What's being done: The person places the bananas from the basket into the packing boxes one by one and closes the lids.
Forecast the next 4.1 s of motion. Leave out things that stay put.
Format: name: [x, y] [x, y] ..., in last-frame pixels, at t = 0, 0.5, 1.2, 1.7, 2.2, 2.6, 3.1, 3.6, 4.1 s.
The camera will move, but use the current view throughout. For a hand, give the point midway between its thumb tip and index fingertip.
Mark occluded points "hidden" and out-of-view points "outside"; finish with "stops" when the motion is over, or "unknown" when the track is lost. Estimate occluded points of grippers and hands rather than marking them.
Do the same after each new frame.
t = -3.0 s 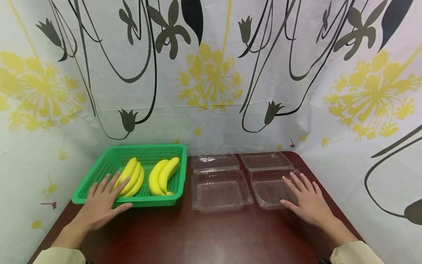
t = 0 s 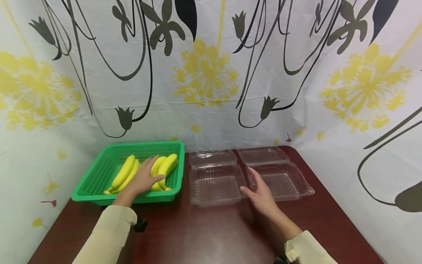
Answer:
yellow banana bunch: [164, 169] [164, 169] [163, 169] [161, 169] [158, 164] [156, 156] [160, 147] [172, 145] [184, 148]
left hand: [165, 166] [167, 168] [168, 168] [163, 168] [161, 163] [159, 156] [163, 149] [175, 147] [187, 150]
right hand: [248, 178] [239, 182] stops

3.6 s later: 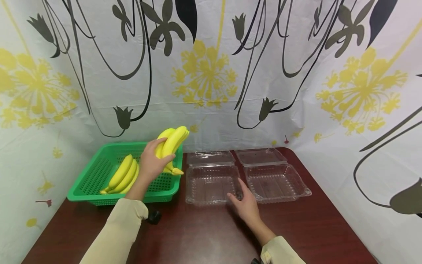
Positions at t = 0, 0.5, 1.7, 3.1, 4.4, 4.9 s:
yellow banana bunch: [171, 145] [183, 149] [209, 164] [214, 175] [215, 178] [212, 179]
left hand: [174, 147] [186, 150] [212, 165] [214, 174] [213, 176] [204, 181]

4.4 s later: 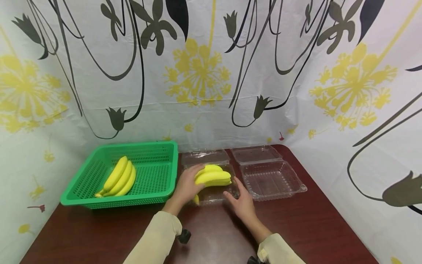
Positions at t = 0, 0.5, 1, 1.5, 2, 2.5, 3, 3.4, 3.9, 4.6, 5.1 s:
left hand: [209, 175] [199, 180] [195, 185] [194, 187] [193, 187] [193, 187] [194, 187] [194, 186] [193, 186] [190, 187] [189, 188]
right hand: [233, 185] [233, 185] [233, 184] [234, 185] [236, 179] [235, 170] [232, 161] [234, 154] [233, 154] [233, 157] [235, 158]

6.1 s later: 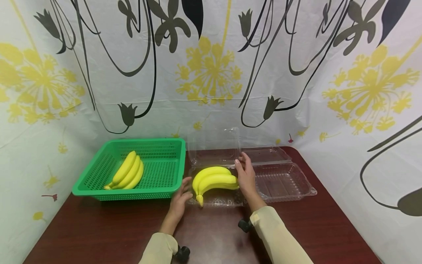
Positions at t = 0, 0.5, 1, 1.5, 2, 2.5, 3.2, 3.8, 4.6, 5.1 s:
right hand: [243, 156] [247, 156] [253, 160] [251, 165] [248, 174] [246, 181] [248, 183] stops

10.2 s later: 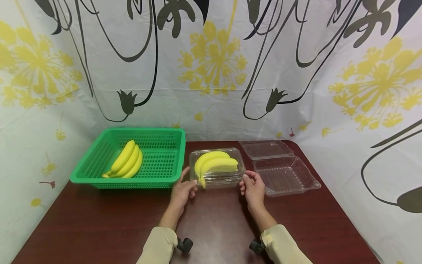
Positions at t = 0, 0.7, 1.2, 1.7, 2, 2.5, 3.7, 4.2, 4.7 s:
left hand: [196, 174] [196, 172] [197, 175] [199, 181] [200, 182] [199, 183] [174, 178] [157, 175] [140, 168]
right hand: [248, 174] [246, 172] [245, 173] [246, 177] [245, 177] [248, 176] [281, 164] [292, 166] [302, 169]

